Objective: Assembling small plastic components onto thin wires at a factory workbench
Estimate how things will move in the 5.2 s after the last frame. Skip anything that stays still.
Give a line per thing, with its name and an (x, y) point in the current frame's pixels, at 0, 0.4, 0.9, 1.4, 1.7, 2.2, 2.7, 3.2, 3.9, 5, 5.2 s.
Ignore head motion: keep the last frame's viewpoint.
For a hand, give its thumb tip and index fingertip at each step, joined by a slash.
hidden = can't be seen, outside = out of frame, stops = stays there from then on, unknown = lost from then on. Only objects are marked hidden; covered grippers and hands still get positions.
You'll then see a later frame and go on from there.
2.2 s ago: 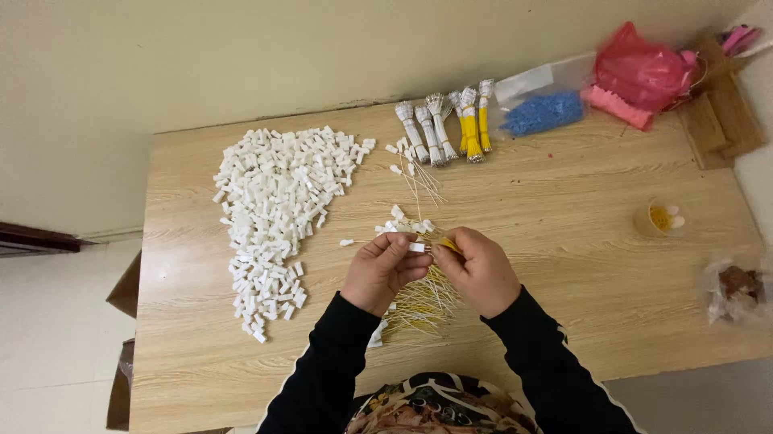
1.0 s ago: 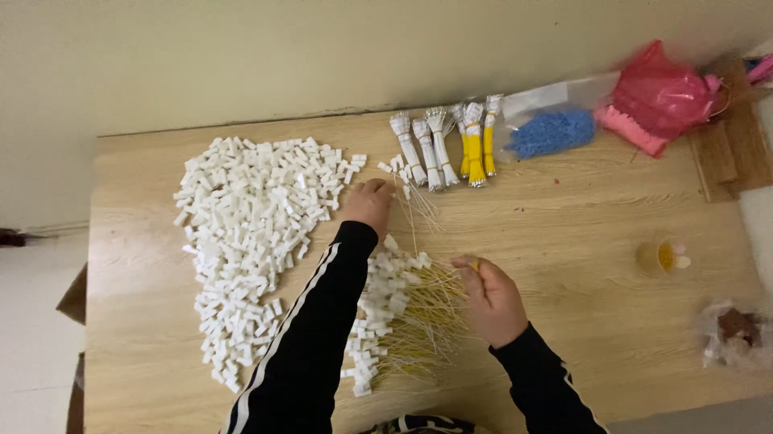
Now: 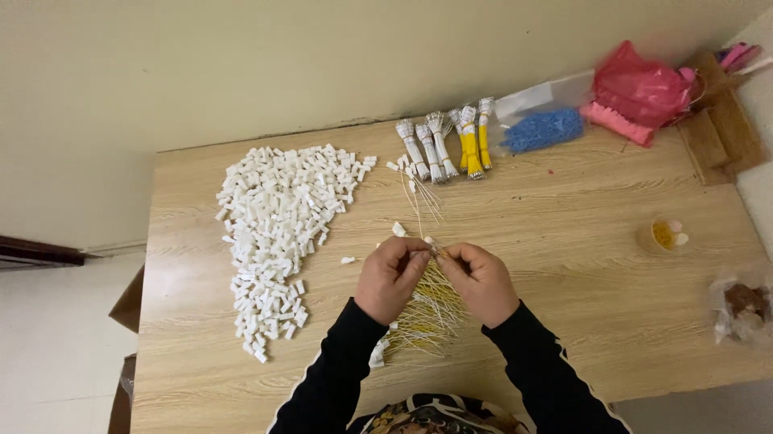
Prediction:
bunch of yellow wires: (444, 253) (454, 263) (454, 261) (449, 263) (453, 263) (453, 263) (446, 263) (443, 264) (437, 256) (470, 240) (468, 251)
white connector with wire: hidden hidden hidden hidden hidden hidden hidden hidden hidden (411, 222) (424, 251)
left hand: (425, 254)/(428, 247) (425, 262)/(428, 260) (407, 252)/(416, 248) (408, 252)/(416, 248) (407, 250)/(418, 248) (402, 248)/(417, 251) (404, 249)/(416, 254) (413, 253)/(417, 263) (399, 196)/(397, 189) (415, 227)/(414, 212) (425, 253)/(426, 244)
right hand: (439, 257)/(439, 264) (440, 267)/(442, 267) (444, 265)/(445, 260) (441, 266)/(442, 264) (442, 264)/(444, 262) (441, 264)/(445, 261) (436, 264)/(433, 261) (437, 268)/(437, 261) (436, 263)/(432, 262) (449, 249)/(450, 246) (451, 256)/(451, 253)

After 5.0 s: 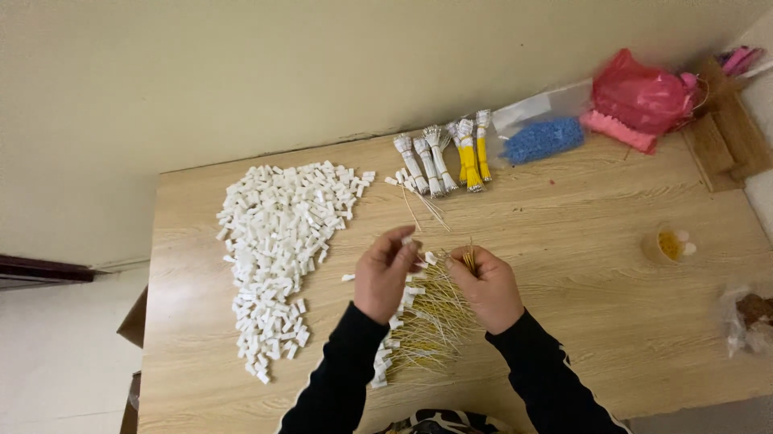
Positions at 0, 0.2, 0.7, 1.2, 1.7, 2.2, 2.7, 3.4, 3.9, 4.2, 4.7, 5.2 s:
bunch of yellow wires: (469, 258) (467, 269) (469, 284) (458, 289) (455, 282) (448, 279) (435, 278) (465, 249) (468, 247) (454, 266) (466, 277) (461, 283)
white connector with wire: (408, 241) (422, 270) (423, 280) (420, 279) (419, 278) (419, 278) (414, 285) hidden hidden hidden hidden hidden
white connector with wire: hidden hidden hidden hidden hidden hidden hidden (408, 180) (404, 200) (428, 263) (419, 280) (412, 278)
left hand: (412, 246)/(411, 230) (423, 272)/(424, 262) (413, 269)/(418, 265) (409, 271)/(413, 268) (408, 270)/(412, 267) (410, 270)/(412, 269) (401, 260)/(397, 253) (408, 193)/(414, 187) (414, 207)/(412, 196) (430, 266)/(432, 256) (425, 280)/(428, 279) (414, 280)/(413, 265)
right hand: (447, 267)/(449, 264) (450, 274)/(449, 272) (449, 291)/(451, 285) (441, 297)/(439, 294) (440, 285)/(439, 290) (437, 281)/(438, 284) (434, 287)/(439, 297) (467, 254)/(456, 246) (458, 252)/(456, 251) (440, 270)/(444, 269) (451, 281)/(449, 295) (440, 291)/(442, 285)

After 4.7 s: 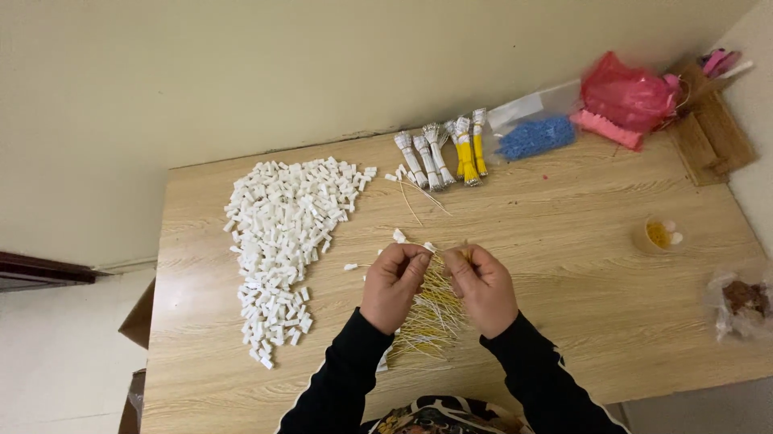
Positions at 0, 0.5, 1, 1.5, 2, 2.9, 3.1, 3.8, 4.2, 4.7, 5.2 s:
bunch of yellow wires: (464, 253) (459, 260) (456, 269) (450, 269) (450, 263) (447, 249) (459, 232) (448, 239) (452, 261) (449, 268) (446, 266)
white connector with wire: (390, 177) (390, 177) (390, 177) (390, 177) (390, 177) (394, 174) (395, 173) (396, 225) (399, 254) (410, 261) (412, 258)
left hand: (424, 256)/(428, 256) (415, 257)/(413, 245) (408, 258)/(413, 245) (417, 264)/(417, 248) (411, 263)/(413, 248) (391, 192)/(395, 179) (392, 189)/(395, 175) (398, 232)/(402, 216) (405, 258)/(409, 243) (406, 260)/(412, 246) (410, 260)/(415, 248)
right hand: (450, 256)/(447, 271) (439, 268)/(441, 262) (438, 267)/(443, 261) (441, 268)/(442, 264) (437, 269)/(440, 264) (448, 254)/(442, 252) (456, 242)/(453, 235) (433, 238)/(433, 236) (434, 262)/(438, 258) (432, 269)/(435, 266) (428, 267)/(428, 263)

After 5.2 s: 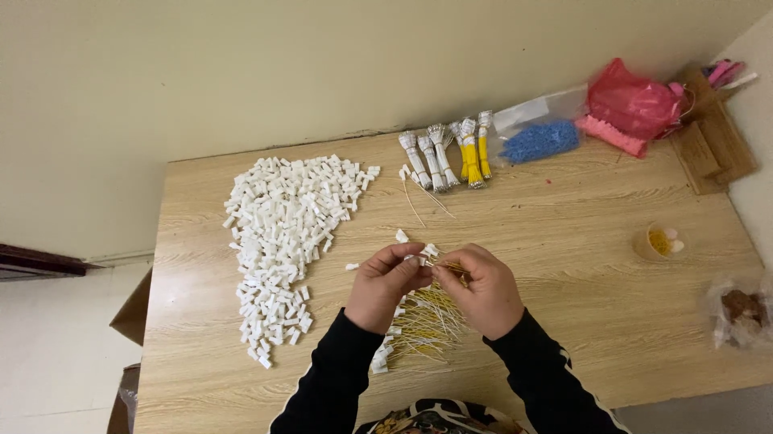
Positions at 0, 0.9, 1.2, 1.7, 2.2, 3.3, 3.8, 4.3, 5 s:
bunch of yellow wires: (454, 269) (447, 262) (443, 258) (460, 246) (463, 231) (451, 279) (447, 276) (448, 268) (438, 255)
white connector with wire: (402, 175) (402, 175) (402, 175) (402, 175) (388, 176) (408, 268) (411, 267) (416, 263) (411, 252)
left hand: (416, 262)/(422, 249) (418, 259)/(426, 249) (421, 255)/(427, 247) (402, 182)/(398, 173) (391, 180)/(389, 173) (395, 248)/(413, 262) (400, 248)/(412, 263) (406, 245)/(417, 262) (399, 237)/(413, 249)
right hand: (436, 269)/(437, 266) (437, 264)/(437, 264) (437, 259)/(437, 262) (462, 250)/(454, 245) (462, 238)/(458, 230) (432, 278)/(433, 272) (432, 275)/(427, 269) (438, 265)/(437, 265) (429, 251)/(428, 255)

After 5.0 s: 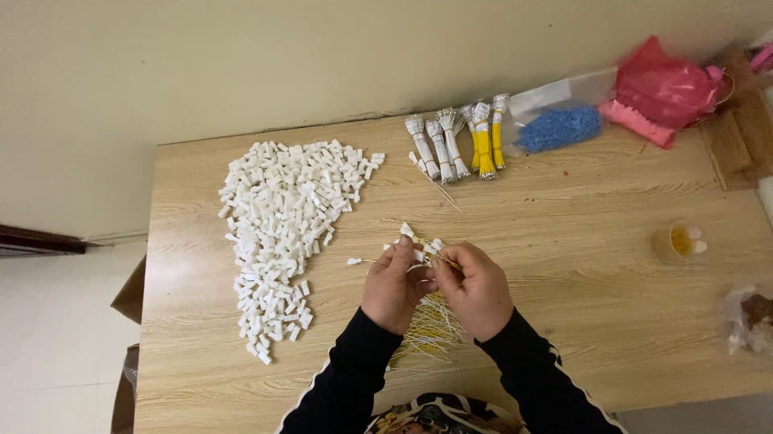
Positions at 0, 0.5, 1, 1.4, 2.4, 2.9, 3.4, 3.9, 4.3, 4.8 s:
bunch of yellow wires: (451, 263) (457, 274) (447, 277) (446, 270) (467, 248) (484, 252) (459, 274) (469, 288) stops
white connector with wire: (422, 165) (422, 165) (422, 165) (422, 165) (416, 194) (416, 197) (434, 271) (436, 282) stops
white connector with wire: (413, 158) (413, 158) (413, 158) (413, 158) (423, 192) stops
left hand: (407, 239)/(421, 251) (412, 241)/(423, 253) (419, 246)/(424, 260) (404, 209)/(397, 202) (425, 200)/(418, 193) (418, 202)/(413, 198) (437, 273)/(439, 264) (437, 282)/(442, 282) (422, 272)/(430, 269) (423, 277)/(431, 265)
right hand: (440, 259)/(439, 263) (445, 271)/(446, 272) (439, 274)/(440, 272) (448, 274)/(442, 270) (463, 253)/(460, 245) (482, 255)/(476, 257) (448, 277)/(445, 280) (451, 294)/(454, 282) (462, 290)/(461, 286) (460, 289)/(462, 286)

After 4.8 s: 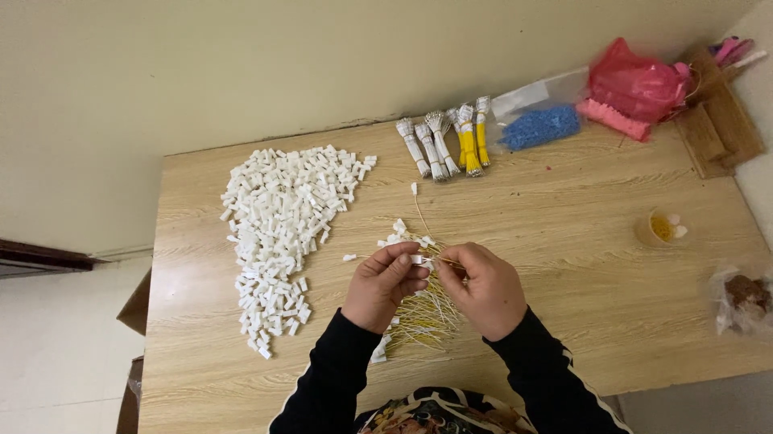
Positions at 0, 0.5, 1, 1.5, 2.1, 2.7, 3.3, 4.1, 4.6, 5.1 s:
bunch of yellow wires: (449, 262) (442, 268) (436, 262) (447, 247) (453, 232) (440, 245) (427, 259) (426, 256) (425, 254) (424, 262)
white connector with wire: (414, 188) (414, 188) (414, 188) (414, 188) (420, 169) (393, 242) (400, 253) (408, 255) (409, 256) (410, 264)
left hand: (408, 257)/(417, 248) (413, 266)/(423, 258) (412, 263)/(419, 257) (410, 202)/(403, 194) (420, 170)/(419, 169) (397, 242)/(398, 232) (390, 254)/(390, 240) (397, 257)/(395, 241) (400, 258)/(396, 243) (400, 264)/(401, 252)
right hand: (440, 263)/(443, 261) (435, 271)/(434, 268) (431, 266)/(430, 267) (451, 253)/(442, 246) (452, 237)/(449, 232) (442, 247)/(436, 246) (430, 260)/(425, 259) (427, 262)/(427, 262) (433, 263)/(430, 258) (426, 269)/(427, 269)

